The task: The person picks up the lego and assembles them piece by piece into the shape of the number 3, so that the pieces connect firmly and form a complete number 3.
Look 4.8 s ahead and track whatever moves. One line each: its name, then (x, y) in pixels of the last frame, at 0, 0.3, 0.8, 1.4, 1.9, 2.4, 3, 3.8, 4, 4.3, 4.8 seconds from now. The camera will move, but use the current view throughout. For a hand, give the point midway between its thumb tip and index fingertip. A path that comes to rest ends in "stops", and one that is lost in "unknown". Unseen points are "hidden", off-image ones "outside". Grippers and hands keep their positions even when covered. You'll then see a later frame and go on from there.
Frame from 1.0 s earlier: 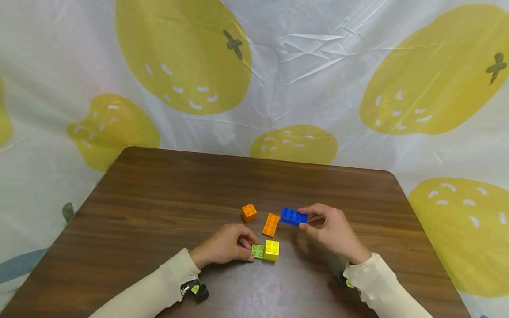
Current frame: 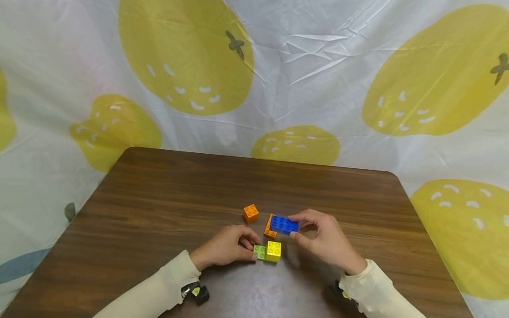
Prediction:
blue rectangular lego brick: (285, 225) (282, 228) (278, 232) (271, 238) (270, 241) (268, 243) stops
left hand: (262, 245) (262, 242) (263, 235) (263, 233) (262, 234) (261, 236) stops
right hand: (291, 225) (289, 227) (285, 230) (278, 237) (277, 240) (275, 242) stops

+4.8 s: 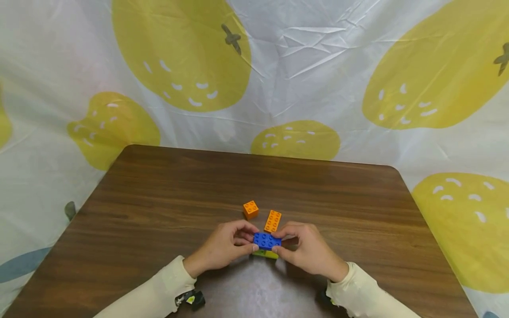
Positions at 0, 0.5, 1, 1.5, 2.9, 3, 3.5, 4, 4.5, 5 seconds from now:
right hand: (274, 240) (274, 240) (274, 240) (274, 239) (271, 212) (270, 211) (263, 206) (262, 203) (258, 201) (256, 203)

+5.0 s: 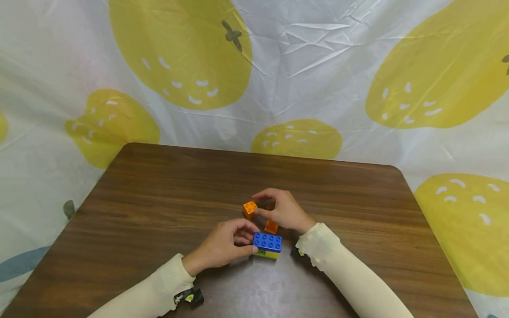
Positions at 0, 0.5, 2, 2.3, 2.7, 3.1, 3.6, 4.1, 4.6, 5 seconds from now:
orange square lego brick: (250, 209) (250, 209) (254, 207) (255, 208) (257, 209) (259, 209) (262, 210) (265, 211) (268, 214) (271, 218)
right hand: (257, 202) (254, 204) (257, 202) (258, 203) (260, 204) (262, 205) (265, 206) (266, 208) (270, 211) (272, 214)

